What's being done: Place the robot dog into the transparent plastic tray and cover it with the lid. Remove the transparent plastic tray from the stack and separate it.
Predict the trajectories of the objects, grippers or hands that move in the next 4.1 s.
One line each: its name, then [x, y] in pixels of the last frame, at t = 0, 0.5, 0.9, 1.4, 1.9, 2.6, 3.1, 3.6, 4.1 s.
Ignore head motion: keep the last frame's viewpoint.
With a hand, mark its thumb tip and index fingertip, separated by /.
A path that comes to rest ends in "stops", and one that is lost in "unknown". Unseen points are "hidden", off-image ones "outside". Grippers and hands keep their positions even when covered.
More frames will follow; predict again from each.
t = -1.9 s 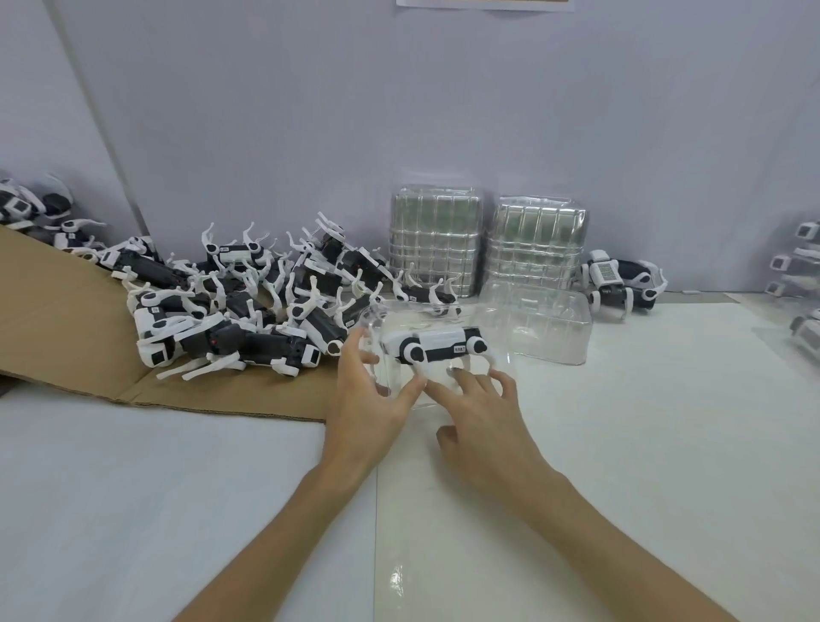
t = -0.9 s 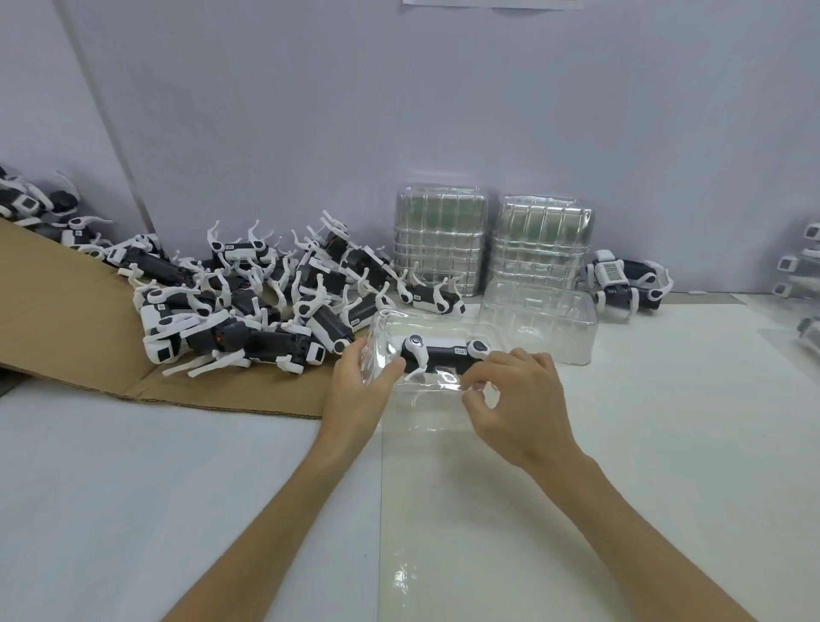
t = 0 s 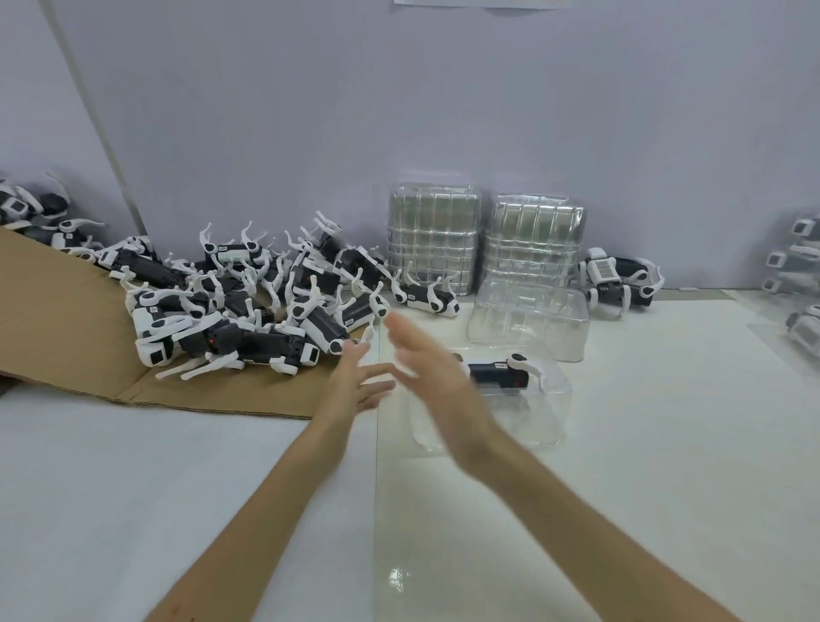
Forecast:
black and white robot dog: [497, 373] [580, 369] [737, 331] stops
transparent plastic tray: [493, 398] [590, 389] [742, 344] stops
nested transparent plastic trays: [529, 321] [529, 321] [529, 321] [519, 317] [435, 325] [430, 337] [433, 337] [429, 339] [423, 326]
left hand: [350, 338]/[375, 342] [341, 340]/[360, 339] [356, 345]/[366, 342] [369, 353]/[381, 355] [426, 354]/[442, 357] [424, 351]/[456, 344] [424, 353]/[458, 345] [426, 361]/[451, 349] [434, 370]/[449, 357]
right hand: [391, 360]/[378, 319] [469, 354]/[483, 331] [603, 345]/[598, 327] [532, 322]/[529, 310] [460, 336]/[463, 329] [463, 344]/[457, 338] [464, 343]/[455, 337] [450, 346]/[455, 333] [409, 398]/[445, 316]

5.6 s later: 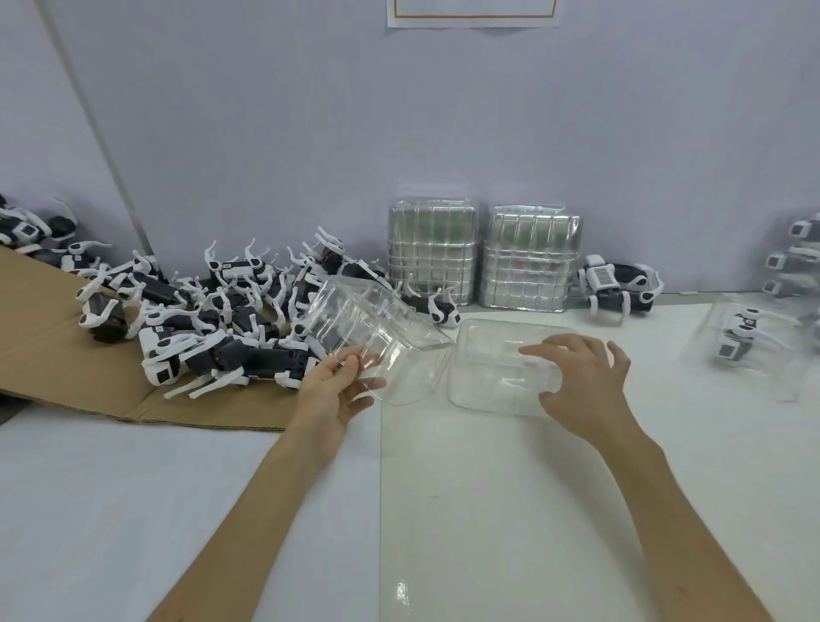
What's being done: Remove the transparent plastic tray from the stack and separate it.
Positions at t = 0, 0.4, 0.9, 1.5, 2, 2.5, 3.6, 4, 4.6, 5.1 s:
nested transparent plastic trays: [509, 367] [509, 321] stops
transparent plastic tray: [378, 339] [378, 334] [427, 341] [421, 342] [414, 343] [411, 343] [428, 348] [406, 345] [407, 346] [451, 353]
left hand: [356, 358]/[364, 346] [365, 356]/[372, 346] [436, 397]/[433, 402] [430, 384]/[443, 375] [431, 381]/[435, 381] [429, 374]/[435, 368] [434, 369]/[437, 389] [351, 340]/[372, 361] [355, 358]/[372, 346] [378, 370]/[363, 357]
right hand: [546, 395]/[520, 352] [506, 394]/[488, 383] [438, 387]/[440, 370] [428, 396]/[432, 381] [431, 393]/[429, 377] [426, 387]/[441, 366] [467, 349]/[467, 336] [543, 335]/[535, 301] [493, 325]/[489, 312] [515, 348]/[511, 321]

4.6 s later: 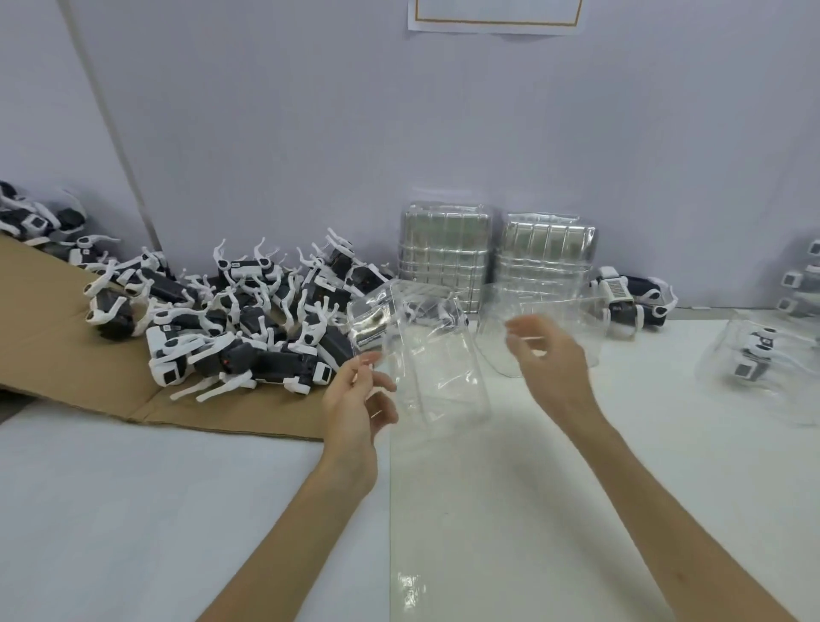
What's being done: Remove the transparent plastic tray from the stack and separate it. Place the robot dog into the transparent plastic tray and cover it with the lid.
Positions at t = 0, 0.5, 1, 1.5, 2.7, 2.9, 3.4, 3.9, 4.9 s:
transparent plastic tray: [420, 357] [465, 365] [444, 399] [470, 434] [480, 441] [480, 441] [463, 429] stops
black and white robot dog: [336, 346] [336, 346] [336, 346] [341, 351] [479, 336] [502, 338] [469, 380] [460, 391] [464, 394]
left hand: [367, 367]/[385, 356] [390, 380]/[375, 366] [392, 364]/[379, 366] [375, 381]/[361, 344] [453, 406]/[456, 375] [435, 422]/[443, 377] [393, 401]/[425, 360] [393, 402]/[418, 365] [390, 408]/[442, 406]
right hand: [509, 338]/[505, 325] [531, 362]/[528, 336] [499, 369]/[482, 367] [495, 382]/[488, 385] [508, 351]/[508, 323] [531, 354]/[532, 328] [506, 379]/[498, 361] [492, 383]/[482, 364] [530, 389]/[493, 371]

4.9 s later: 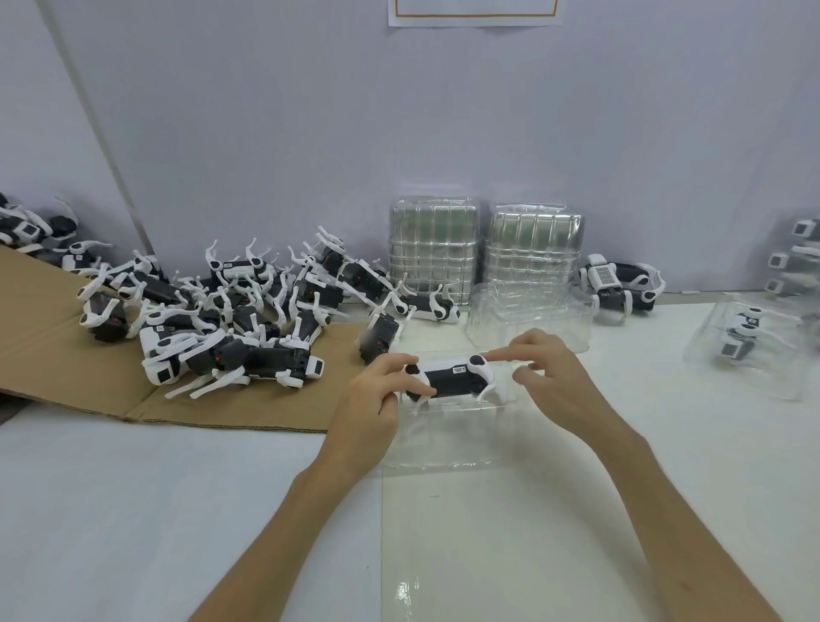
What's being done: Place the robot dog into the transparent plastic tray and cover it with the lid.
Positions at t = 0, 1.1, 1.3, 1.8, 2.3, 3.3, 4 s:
transparent plastic tray: [448, 410] [436, 356] [427, 354] [435, 369] [434, 373] [422, 373] [441, 415]
black and white robot dog: [450, 378] [432, 348] [424, 349] [436, 356] [433, 359] [423, 355] [441, 390]
left hand: [380, 396]/[431, 392] [408, 357]/[376, 314] [416, 371]/[361, 319] [400, 355]/[367, 318] [420, 368]/[370, 321] [420, 370]/[351, 317] [393, 376]/[390, 351]
right hand: [517, 372]/[480, 356] [486, 343]/[490, 311] [476, 349]/[488, 306] [473, 346]/[492, 313] [476, 348]/[488, 325] [437, 426]/[415, 407] [438, 378]/[425, 367]

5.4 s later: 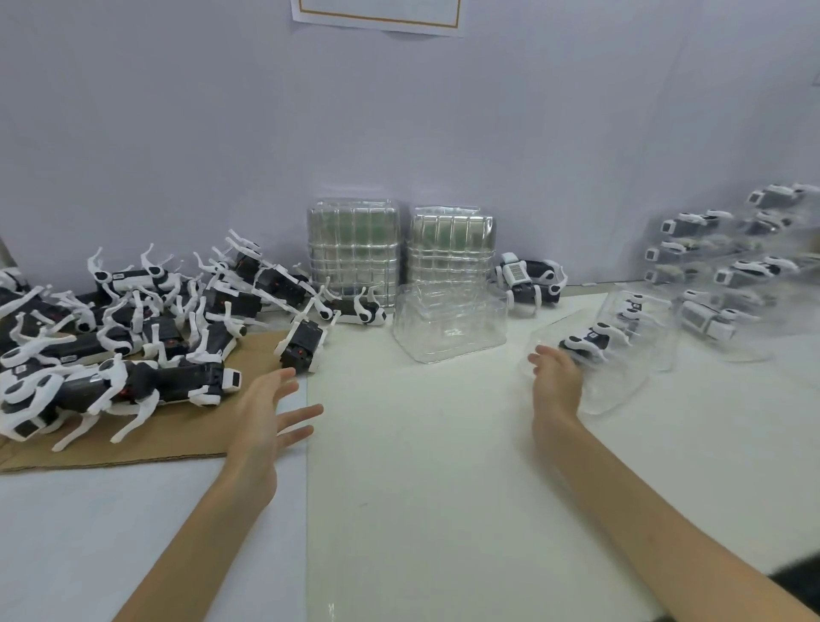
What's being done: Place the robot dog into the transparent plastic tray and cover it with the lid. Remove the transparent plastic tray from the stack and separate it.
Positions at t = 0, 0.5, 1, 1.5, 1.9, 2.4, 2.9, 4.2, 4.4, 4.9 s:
nested transparent plastic trays: [450, 322] [450, 322] [444, 324] [412, 354] [366, 343] [346, 348] [377, 306] [412, 246] [479, 262] [438, 356]
transparent plastic tray: [593, 363] [568, 333] stops
black and white robot dog: [594, 342] [561, 316] stops
transparent plastic tray: hidden hidden hidden hidden hidden hidden [327, 367] [359, 420] [355, 444] [355, 444]
left hand: [280, 373]/[294, 368] [284, 376]/[298, 371] [292, 378]/[307, 372] [310, 390]/[321, 383] [331, 381]/[324, 377] [337, 377]/[349, 372] [316, 369]/[324, 369] [325, 397]/[305, 351] [306, 410]/[301, 361] [305, 403]/[308, 371]
right hand: [537, 362]/[534, 348] [522, 337]/[524, 324] [439, 341]/[429, 301] [389, 354]/[383, 340] [373, 352]/[375, 332] [368, 364]/[375, 327] [401, 336]/[403, 336] [436, 326]/[447, 298] [475, 320]/[481, 292] [463, 362]/[439, 352]

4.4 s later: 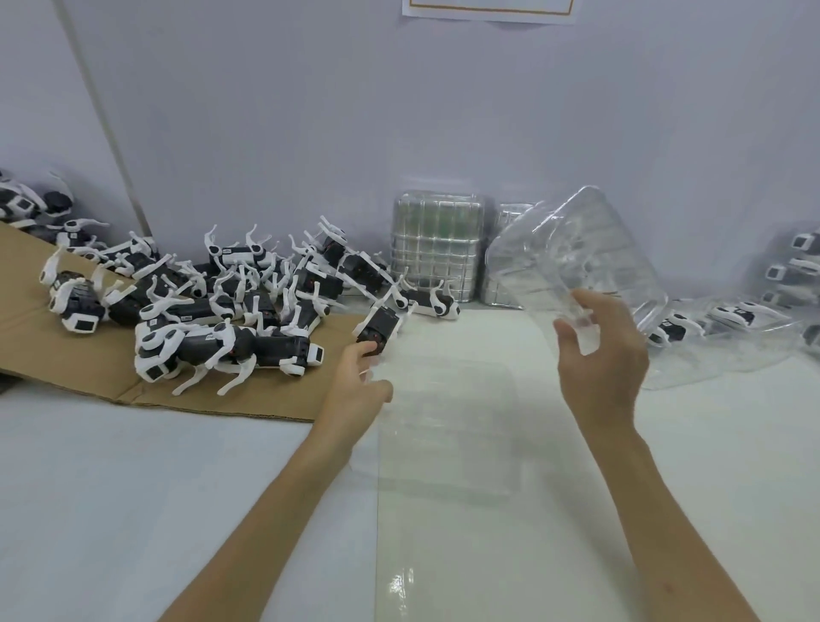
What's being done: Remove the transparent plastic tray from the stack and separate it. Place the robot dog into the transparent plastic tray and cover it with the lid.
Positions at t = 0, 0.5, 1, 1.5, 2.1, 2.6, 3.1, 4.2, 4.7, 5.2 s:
nested transparent plastic trays: [577, 263] [519, 356] [529, 315] stops
black and white robot dog: [379, 328] [379, 328] [379, 328] [378, 329] [400, 329] [389, 276] [407, 315] [429, 333] [429, 329] [496, 334]
left hand: [384, 392]/[382, 344] [383, 385]/[388, 354] [385, 379]/[390, 360] [388, 382]/[391, 358] [387, 365]/[377, 345] [396, 326]/[374, 296] [370, 316]/[371, 300] [385, 326]/[393, 307] [390, 329]/[396, 313] [422, 384]/[425, 347]
right hand: [564, 324]/[575, 295] [544, 366]/[520, 352] [538, 353]/[516, 341] [396, 347]/[391, 301] [412, 304]/[409, 308] [423, 258]/[421, 263] [445, 351]/[452, 362] [476, 360]/[494, 350] [484, 342]/[479, 311] [523, 327]/[516, 330]

